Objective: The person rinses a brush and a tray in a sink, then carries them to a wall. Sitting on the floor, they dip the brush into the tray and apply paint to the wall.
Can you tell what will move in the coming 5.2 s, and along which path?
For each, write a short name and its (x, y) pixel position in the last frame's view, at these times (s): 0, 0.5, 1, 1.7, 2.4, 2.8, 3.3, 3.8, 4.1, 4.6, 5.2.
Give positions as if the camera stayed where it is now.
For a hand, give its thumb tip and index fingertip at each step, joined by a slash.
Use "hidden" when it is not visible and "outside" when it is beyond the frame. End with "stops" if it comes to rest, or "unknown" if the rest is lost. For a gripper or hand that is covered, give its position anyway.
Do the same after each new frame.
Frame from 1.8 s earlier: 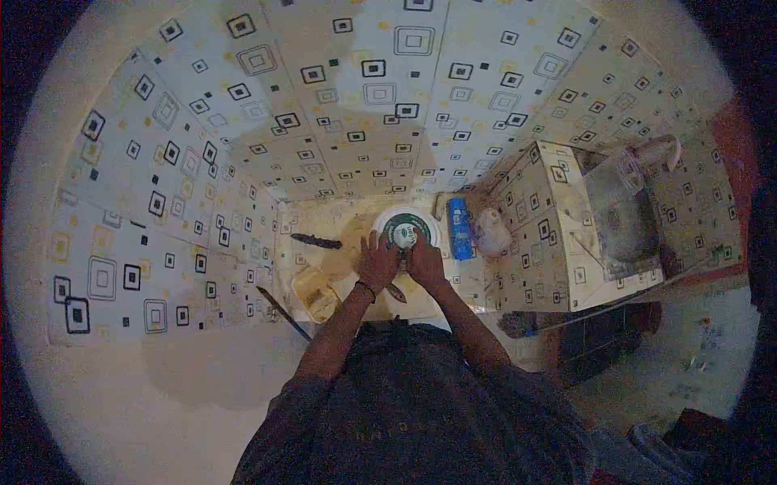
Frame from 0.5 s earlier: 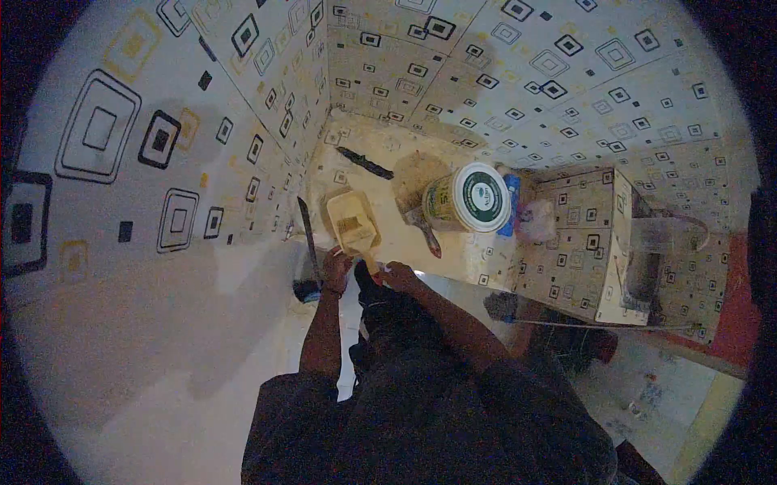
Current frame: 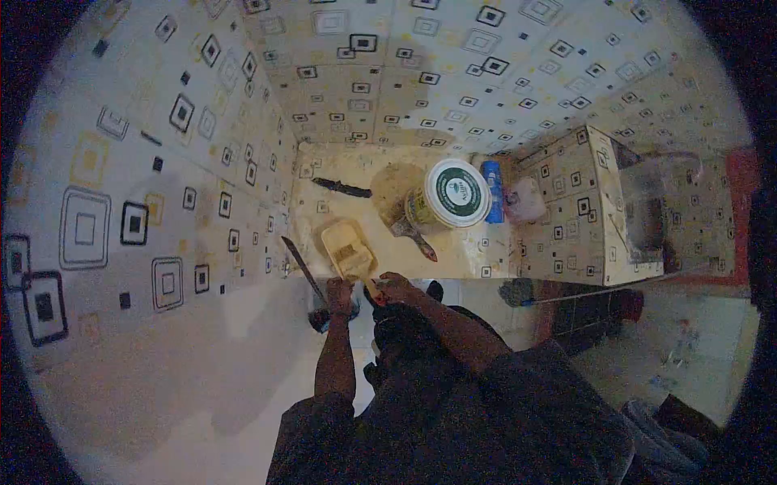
yellow plastic paint tray: (347, 249) (397, 280) (504, 320) (623, 324) (648, 271) (653, 239) (658, 210) (657, 201) stops
paintbrush with red-tipped cream handle: (363, 274) (397, 308) (482, 341) (601, 343) (632, 298) (638, 265) (646, 231) (646, 221) stops
left hand: (350, 283)/(347, 280) (379, 308)/(375, 305) (477, 336)/(475, 332) (611, 308)/(605, 305) (631, 260)/(625, 255) (647, 235)/(644, 235) (645, 206)/(643, 203) (644, 195)/(640, 193) (642, 194)/(640, 193) (648, 196)/(645, 195) (641, 192)/(639, 191)
right hand: (379, 297)/(373, 287) (415, 309)/(418, 294) (510, 347)/(512, 326) (614, 350)/(614, 327) (653, 299)/(639, 277) (678, 268)/(662, 253) (661, 188)/(662, 185) (659, 177)/(660, 178) (665, 180)/(666, 176) (662, 177)/(662, 168) (666, 179)/(669, 174)

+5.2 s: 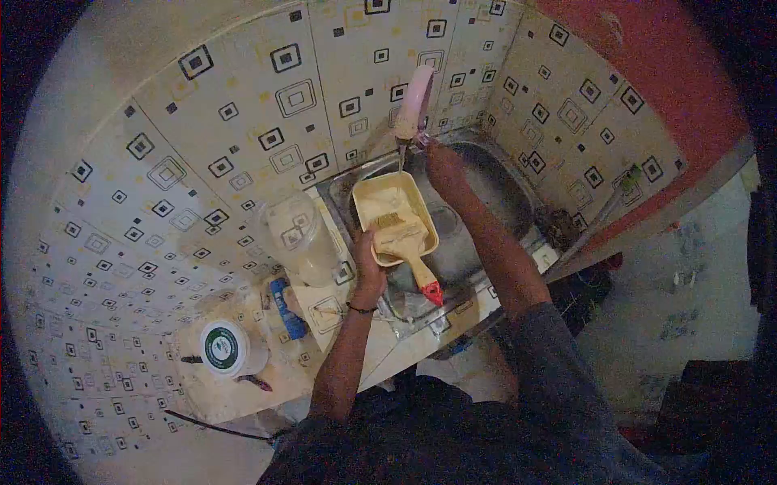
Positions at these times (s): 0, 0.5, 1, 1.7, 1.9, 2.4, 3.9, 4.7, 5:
yellow plastic paint tray: (395, 218) (392, 218) (400, 221) (402, 221) (401, 221) (399, 219) (407, 229) (453, 431) outside
paintbrush with red-tipped cream handle: (409, 251) (410, 252) (413, 258) (416, 262) (412, 255) (408, 254) (414, 261) (427, 478) outside
left hand: (367, 228)/(380, 219) (370, 226)/(387, 219) (369, 227)/(381, 221) (373, 227)/(385, 221) (374, 228)/(382, 221) (370, 226)/(384, 222) (377, 234)/(394, 226) (425, 419)/(439, 414) (425, 477)/(437, 472)
right hand: (427, 152)/(429, 140) (439, 287)/(433, 256) (426, 298)/(420, 278) (431, 308)/(421, 290) (425, 296)/(419, 276) (415, 312)/(404, 277) (459, 271)/(465, 236) outside outside

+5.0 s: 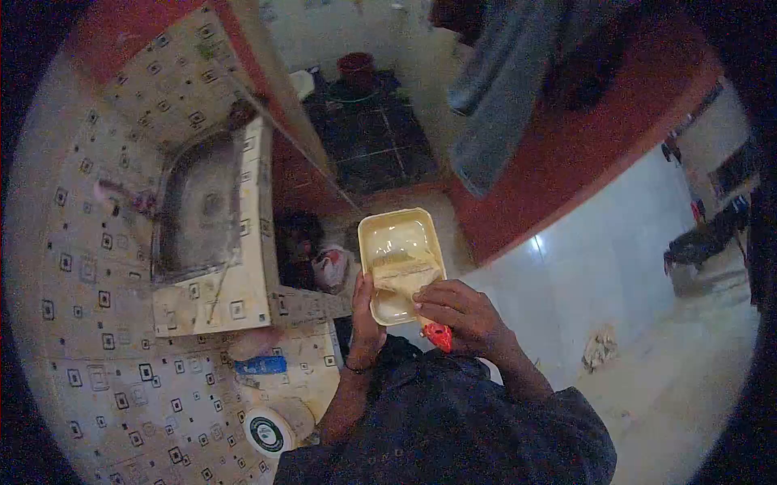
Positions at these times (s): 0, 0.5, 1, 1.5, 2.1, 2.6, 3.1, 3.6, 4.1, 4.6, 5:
yellow plastic paint tray: (402, 263) (503, 304) (508, 305) (501, 318) (497, 313) (490, 307) (476, 326) (565, 263) (581, 300) (569, 402) (610, 305)
paintbrush with red-tipped cream handle: (415, 295) (530, 347) (513, 339) (500, 347) (508, 318) (482, 333) (464, 356) (577, 347) (638, 373) outside (679, 370)
left hand: (367, 278)/(378, 266) (467, 302)/(485, 299) (484, 287)/(494, 282) (481, 298)/(489, 293) (478, 294)/(490, 292) (470, 288)/(484, 288) (422, 317)/(444, 306) (509, 264)/(533, 252) (537, 302)/(555, 282) (514, 427)/(535, 398) (578, 330)/(578, 296)
right hand: (436, 330)/(418, 306) (526, 385)/(531, 364) (509, 365)/(523, 347) (504, 360)/(513, 348) (510, 329)/(521, 324) (475, 346)/(487, 340) (423, 379)/(428, 378) (556, 391)/(570, 380) (632, 392)/(657, 379) outside (691, 366)/(696, 356)

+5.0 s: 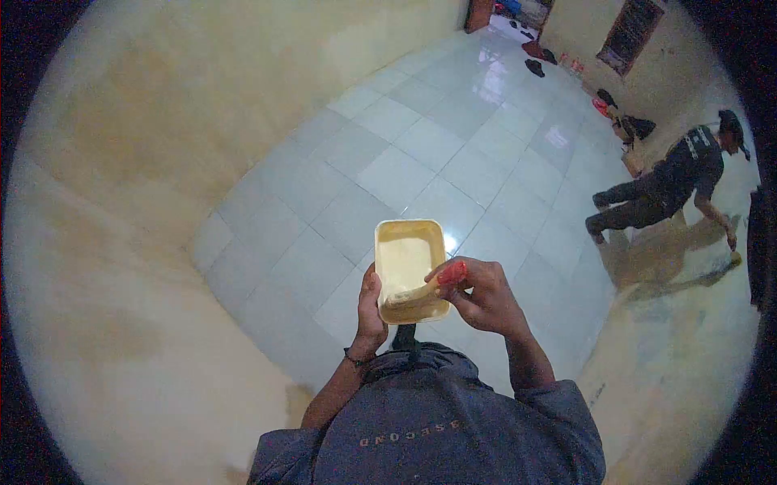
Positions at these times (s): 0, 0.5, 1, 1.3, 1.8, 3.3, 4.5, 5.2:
yellow plastic paint tray: (412, 269) (433, 235) (447, 229) (434, 224) (415, 198) (398, 165) (370, 154) (334, 148)
paintbrush with red-tipped cream handle: (425, 290) (449, 210) (482, 204) (450, 204) (453, 184) (428, 101) (389, 104) (367, 87)
left hand: (376, 278)/(389, 265) (402, 244)/(404, 233) (425, 244)/(416, 230) (411, 238)/(407, 226) (394, 217)/(392, 206) (367, 189)/(373, 177) (350, 182)/(351, 171) (308, 171)/(316, 162)
right hand: (448, 292)/(444, 282) (462, 210)/(461, 201) (496, 223)/(495, 196) (467, 227)/(461, 203) (475, 207)/(465, 185) (431, 83)/(425, 92) (420, 122)/(405, 102) (391, 89)/(372, 78)

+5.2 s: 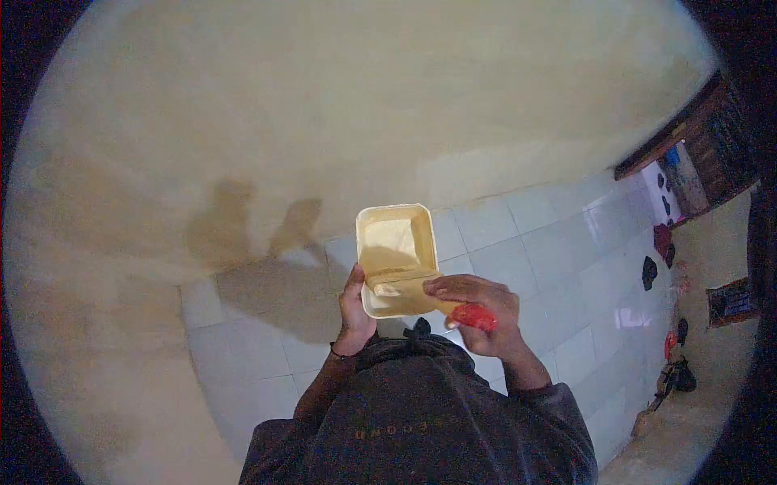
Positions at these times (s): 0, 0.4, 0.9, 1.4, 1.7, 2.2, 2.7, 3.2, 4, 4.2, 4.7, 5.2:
paintbrush with red-tipped cream handle: (422, 296) (433, 293) (404, 290) (422, 280) (412, 260) (425, 288) (443, 299) (421, 287) (418, 247) (413, 250) (423, 278) (415, 249)
right hand: (442, 318)/(436, 292) (453, 303)/(449, 284) (418, 301)/(416, 281) (439, 294)/(436, 270) (429, 287)/(421, 266) (444, 312)/(437, 288) (469, 319)/(460, 292) (439, 298)/(435, 275) (433, 275)/(429, 247) (434, 285)/(426, 256) (436, 321)/(434, 284) (418, 294)/(418, 264)

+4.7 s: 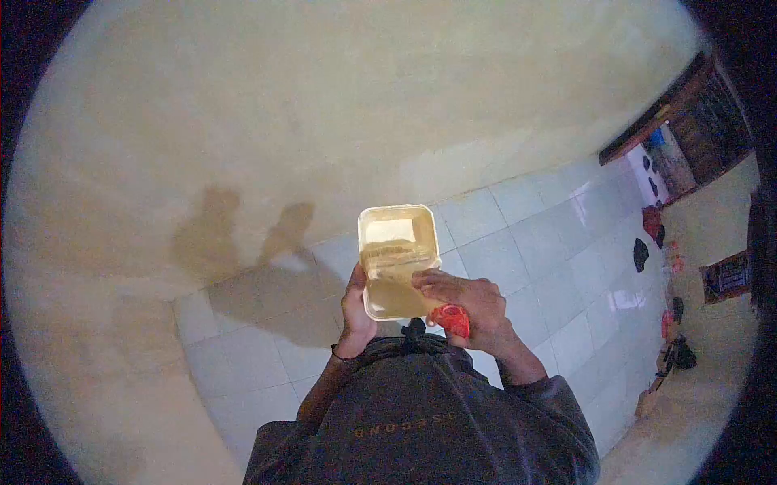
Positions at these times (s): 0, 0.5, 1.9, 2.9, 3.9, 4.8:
paintbrush with red-tipped cream handle: (415, 280) (407, 255) (413, 255) (414, 256) (419, 252) (418, 265)
right hand: (429, 315)/(425, 285) (412, 293)/(410, 268) (423, 289)/(421, 261) (422, 287)/(419, 262) (435, 282)/(429, 258) (434, 291)/(427, 267)

